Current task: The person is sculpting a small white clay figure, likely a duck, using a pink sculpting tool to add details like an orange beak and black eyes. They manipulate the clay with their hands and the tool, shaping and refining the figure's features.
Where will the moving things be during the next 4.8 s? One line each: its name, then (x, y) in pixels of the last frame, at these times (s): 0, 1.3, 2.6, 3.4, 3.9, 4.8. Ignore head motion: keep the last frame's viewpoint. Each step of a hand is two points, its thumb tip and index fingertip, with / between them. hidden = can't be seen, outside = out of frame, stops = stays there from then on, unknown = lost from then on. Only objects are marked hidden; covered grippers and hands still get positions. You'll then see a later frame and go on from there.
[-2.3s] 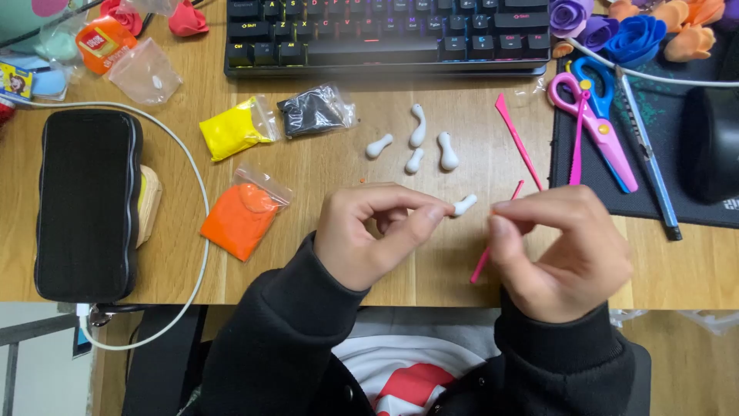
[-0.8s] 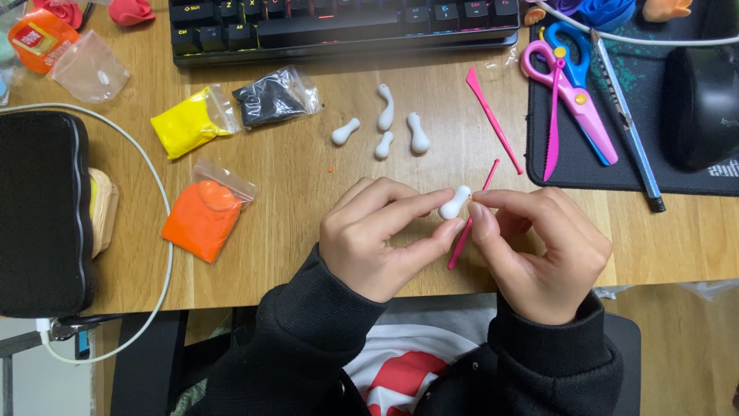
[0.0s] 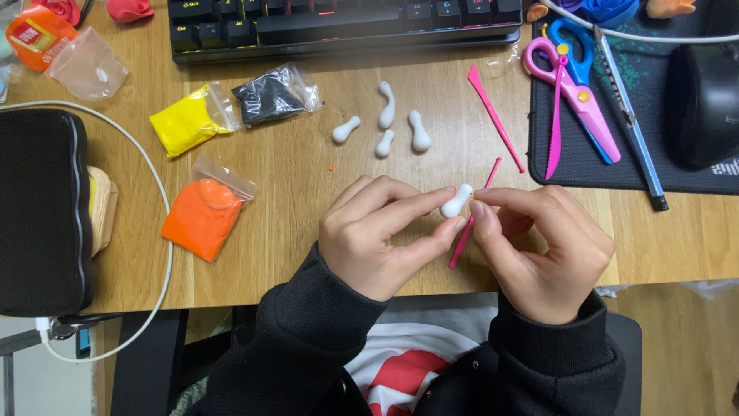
white clay duck figure: (457, 202) (440, 192) (442, 209) (440, 214) (444, 218) (446, 223)
left hand: (459, 212)/(450, 189) (436, 221)/(442, 180) (448, 242)/(436, 203) (433, 220)/(437, 203) (438, 222)/(441, 209) (441, 229)/(442, 213)
right hand: (480, 196)/(481, 201) (489, 208)/(501, 199) (467, 222)/(462, 210) (461, 217)/(453, 206) (468, 218)/(474, 206) (463, 221)/(472, 215)

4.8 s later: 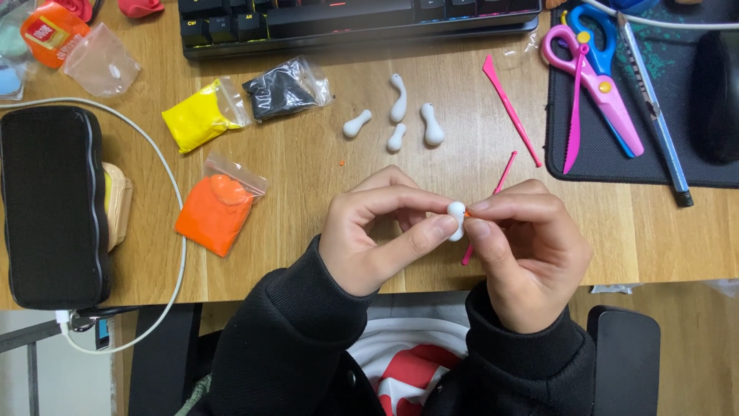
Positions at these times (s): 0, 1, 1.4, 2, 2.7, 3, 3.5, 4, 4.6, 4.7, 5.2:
left hand: (451, 226)/(452, 209) (453, 226)/(459, 196) (453, 222)/(463, 194) (449, 221)/(455, 190) (452, 222)/(458, 192) (453, 223)/(459, 193) (452, 225)/(457, 196) (446, 225)/(453, 213) (446, 224)/(451, 220) stops
right hand: (474, 218)/(483, 212) (491, 221)/(484, 218) (489, 220)/(487, 214) (480, 220)/(491, 206) (475, 222)/(486, 207) (477, 223)/(486, 208) (477, 220)/(488, 206) (472, 219)/(483, 210) stops

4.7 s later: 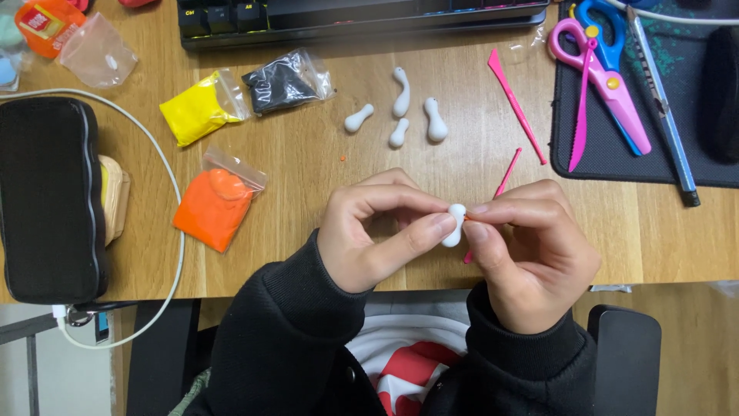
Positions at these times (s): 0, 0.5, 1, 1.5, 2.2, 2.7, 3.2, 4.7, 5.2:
white clay duck figure: (455, 224) (455, 222) (455, 222) (459, 224) (464, 230) (465, 226) (466, 228) (484, 247) (486, 246)
left hand: (448, 224)/(453, 217) (449, 222)/(452, 216) (448, 222)/(454, 216) (454, 232)/(462, 212) (460, 236)/(465, 211) (455, 233)/(463, 207) (455, 234)/(463, 206) (470, 243)/(484, 225) (472, 241)/(484, 223)
right hand: (473, 216)/(480, 213) (475, 216)/(484, 213) (471, 218)/(484, 211) (476, 239)/(488, 223) (478, 236)/(486, 226) (481, 232)/(496, 219) (477, 230)/(490, 223) (513, 242)/(508, 238) (505, 243)/(502, 241)

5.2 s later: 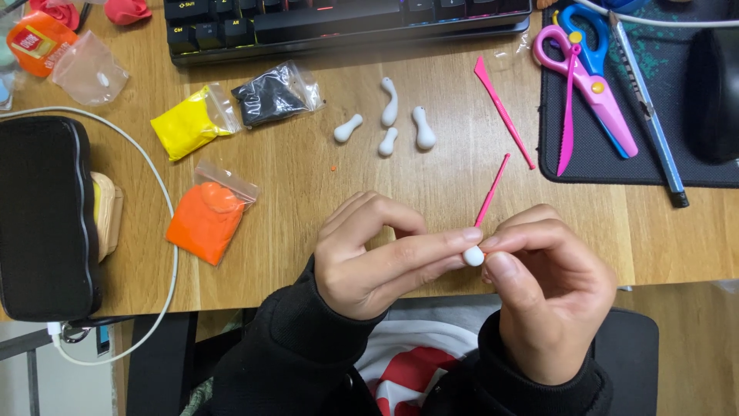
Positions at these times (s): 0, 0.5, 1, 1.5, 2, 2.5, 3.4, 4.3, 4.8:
white clay duck figure: (473, 255) (430, 217) (418, 287) (412, 379) outside outside outside outside outside
left hand: (459, 251)/(469, 234) (420, 220)/(431, 204) (405, 291)/(422, 274) (394, 340)/(425, 316) outside outside outside outside outside
right hand: (492, 252)/(490, 250) (511, 231)/(498, 218) (437, 382)/(488, 347) outside outside outside outside outside outside

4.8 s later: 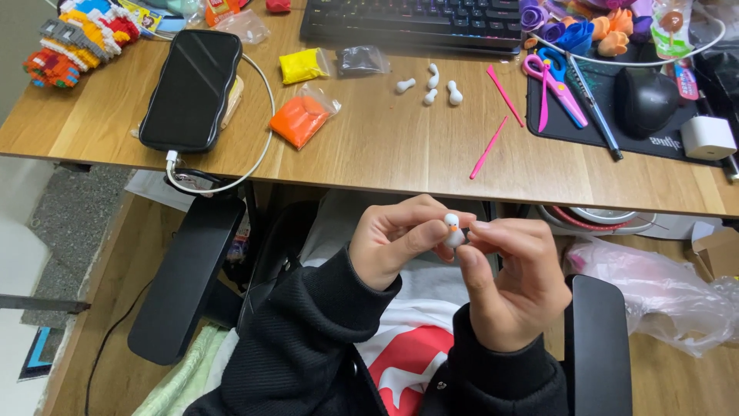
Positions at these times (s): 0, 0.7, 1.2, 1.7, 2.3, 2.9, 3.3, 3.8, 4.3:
white clay duck figure: (454, 229) (452, 224) (452, 225) (452, 226) (458, 240) (456, 244) (457, 246) (458, 244) (451, 228)
left hand: (444, 228)/(463, 228) (446, 229)/(461, 220) (447, 230)/(461, 220) (446, 229)/(460, 219) (456, 249)/(464, 227) (454, 250)/(460, 229) (454, 250)/(460, 229) (455, 249)/(463, 229) (447, 235)/(455, 221)
right hand: (468, 244)/(481, 227) (463, 243)/(468, 228) (461, 241)/(467, 228) (462, 242)/(471, 227) (479, 250)/(482, 237) (473, 250)/(472, 245) (473, 249)/(473, 246) (469, 252)/(474, 243) (470, 244)/(476, 231)

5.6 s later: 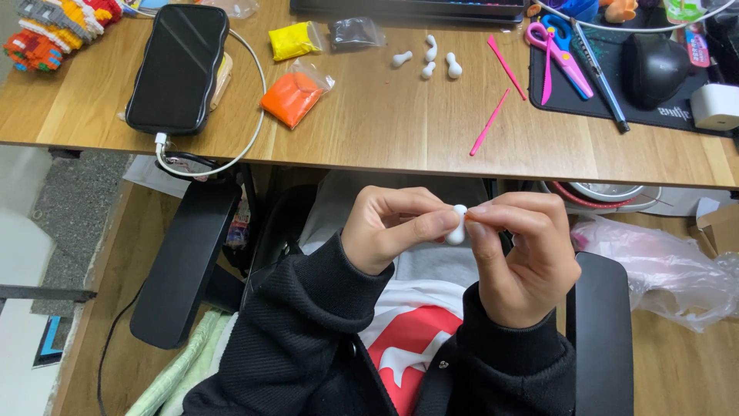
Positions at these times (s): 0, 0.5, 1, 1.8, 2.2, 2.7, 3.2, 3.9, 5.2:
white clay duck figure: (457, 224) (452, 215) (445, 201) (458, 217) (444, 125) (448, 46) (446, 53) (435, 61) (462, 47)
thin pink ball-tipped sculpting tool: (490, 121) (490, 121) (490, 121) (490, 121) (490, 121) (496, 142) (527, 185) (511, 77) (496, 44)
left hand: (453, 219)/(457, 230) (446, 212)/(461, 211) (436, 189)/(461, 198) (457, 226)/(462, 202) (441, 125)/(446, 124) (443, 44)/(452, 46) (439, 49)/(449, 45) (427, 53)/(435, 53) (462, 53)/(465, 35)
right hand: (478, 214)/(478, 214) (512, 215)/(513, 194) (470, 222)/(485, 197) (459, 231)/(463, 209) (481, 139)/(477, 134) (496, 126)/(501, 102) (515, 163)/(517, 152) (514, 46)/(507, 58) (476, 69)/(477, 63)

